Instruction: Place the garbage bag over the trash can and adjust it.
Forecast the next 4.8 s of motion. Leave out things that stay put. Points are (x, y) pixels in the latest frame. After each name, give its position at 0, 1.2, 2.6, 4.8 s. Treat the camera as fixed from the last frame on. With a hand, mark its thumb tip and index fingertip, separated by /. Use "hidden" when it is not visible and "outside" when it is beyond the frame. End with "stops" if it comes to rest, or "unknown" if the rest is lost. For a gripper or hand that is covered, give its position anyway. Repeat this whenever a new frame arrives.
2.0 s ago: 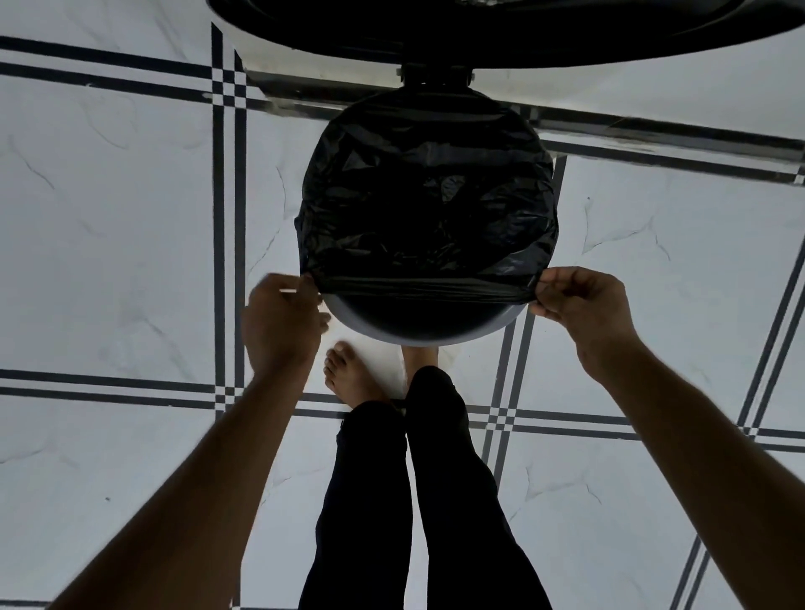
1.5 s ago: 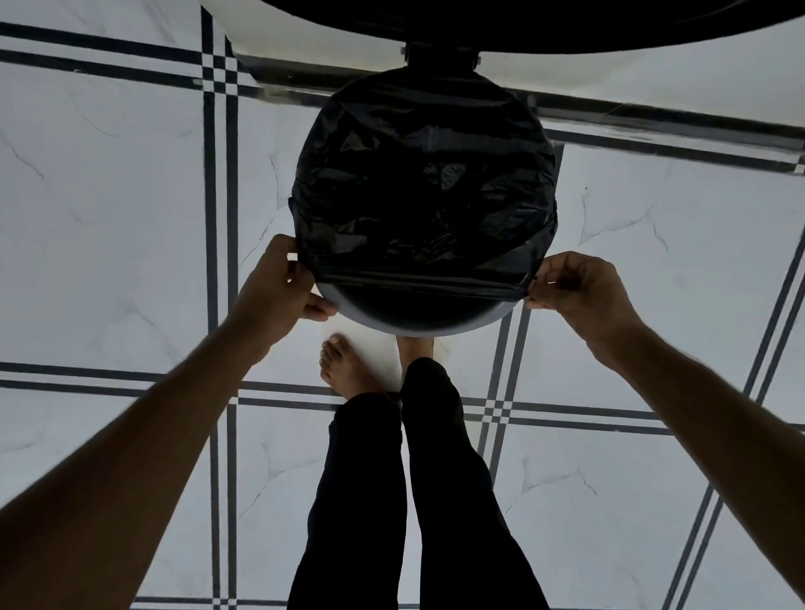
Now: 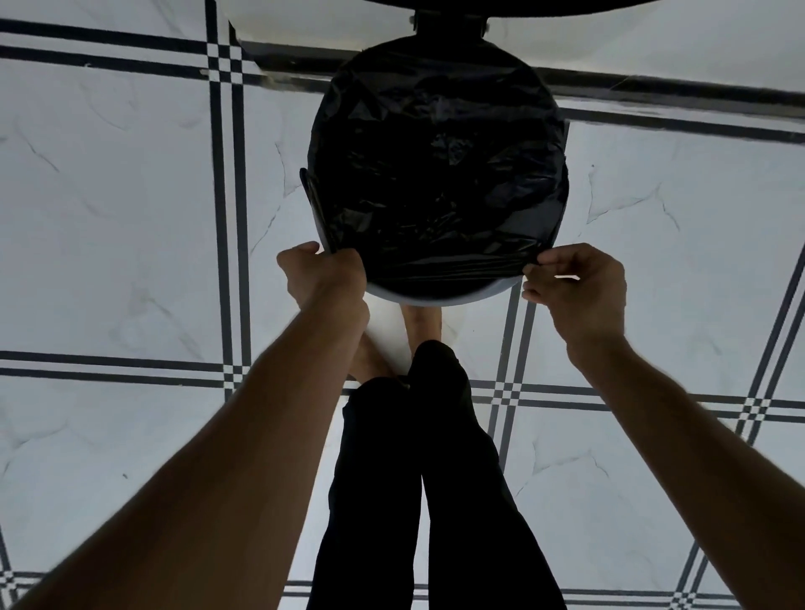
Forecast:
black garbage bag: (438, 163) (439, 165) (444, 171) (418, 179)
left hand: (349, 257)/(320, 244) (349, 293)/(364, 290) (367, 287)/(378, 289) (332, 231)/(352, 251)
right hand: (532, 268)/(540, 263) (529, 276)/(535, 271) (530, 283)/(523, 274) unknown

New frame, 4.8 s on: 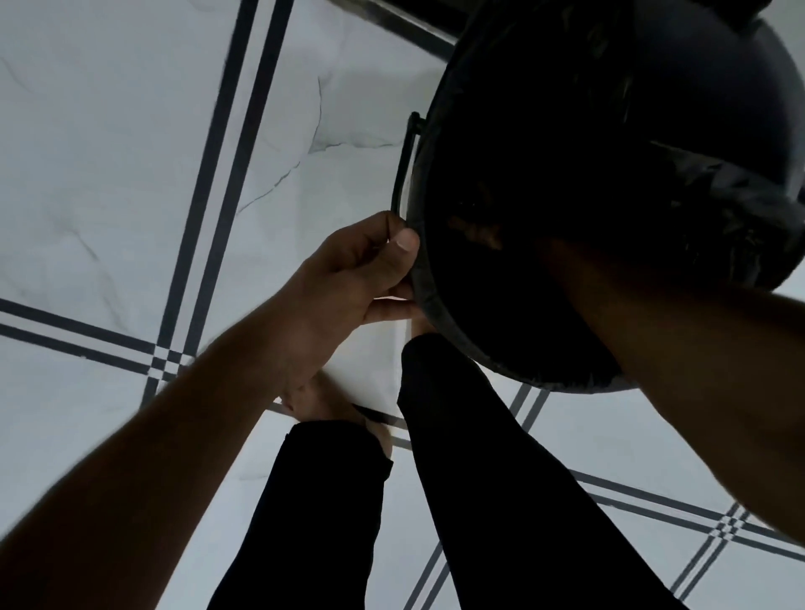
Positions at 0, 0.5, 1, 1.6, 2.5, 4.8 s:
black garbage bag: (591, 195) (603, 178) (643, 190) (611, 195) (596, 192) (605, 188)
left hand: (418, 232)/(422, 266) (408, 238)/(428, 263) (571, 112)/(586, 58) (599, 79)/outside outside/(518, 9) (452, 79)/(471, 65)

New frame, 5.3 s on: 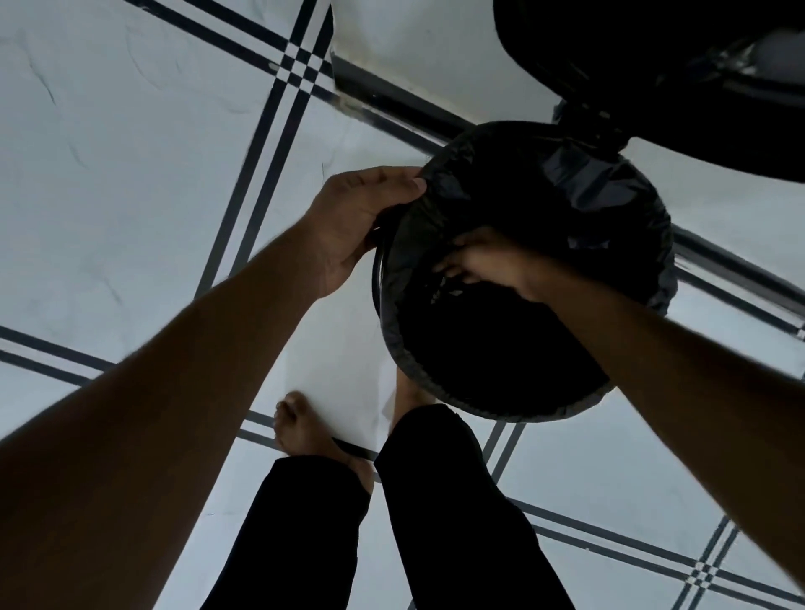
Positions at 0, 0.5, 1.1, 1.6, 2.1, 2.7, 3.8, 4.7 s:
black garbage bag: (526, 267) (524, 268) (519, 261) (528, 268) (524, 265) (522, 266) (501, 270) (520, 267)
left hand: (419, 188)/(432, 181) (419, 191)/(435, 184) (345, 227)/(358, 259) (364, 277)/(408, 297) (370, 287)/(408, 310) (386, 198)/(381, 224) (293, 354)/(290, 358) (416, 92)/(442, 162)
right hand: (443, 262)/(438, 275) (446, 289)/(450, 267) (449, 288)/(441, 273) (600, 388)/(578, 383) (618, 373)/(572, 364) (643, 239)/(631, 250) (626, 152)/(602, 189) (712, 192)/(663, 230)

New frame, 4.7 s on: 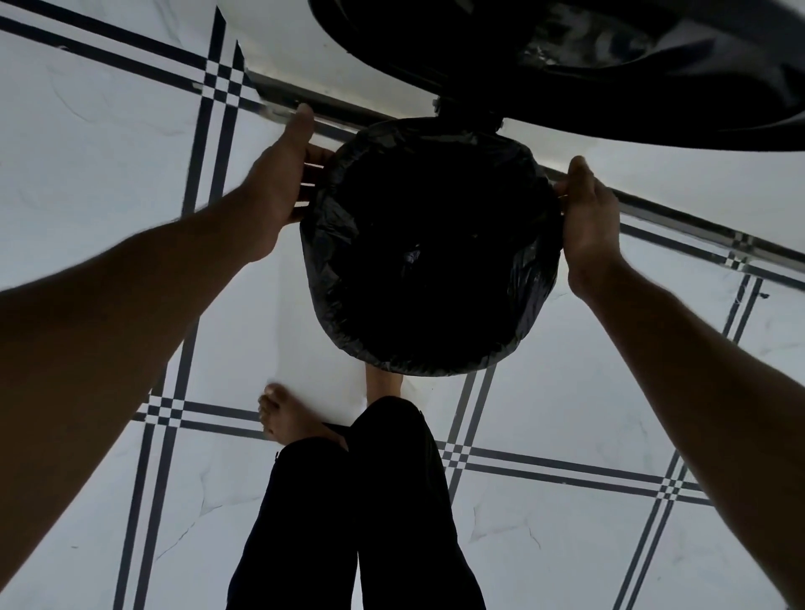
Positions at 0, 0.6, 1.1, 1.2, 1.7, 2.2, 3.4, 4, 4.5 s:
black trash can lid: (572, 63) (572, 63) (572, 63) (572, 63) (572, 63) (572, 63) (572, 63) (572, 63) (488, 221)
left hand: (306, 109)/(344, 166) (304, 120)/(341, 170) (300, 124)/(341, 173) (302, 123)/(341, 171) (305, 124)/(344, 174) (296, 116)/(345, 172) (308, 131)/(344, 189) (239, 50)/(301, 84) (340, 191)/(336, 153)
right hand: (578, 158)/(547, 196) (570, 187)/(534, 201) (541, 249)/(541, 221) (536, 244)/(543, 224) (570, 231)/(548, 231) (590, 200)/(550, 217) (579, 169)/(536, 204) (643, 176)/(616, 177) (639, 317)/(634, 269)

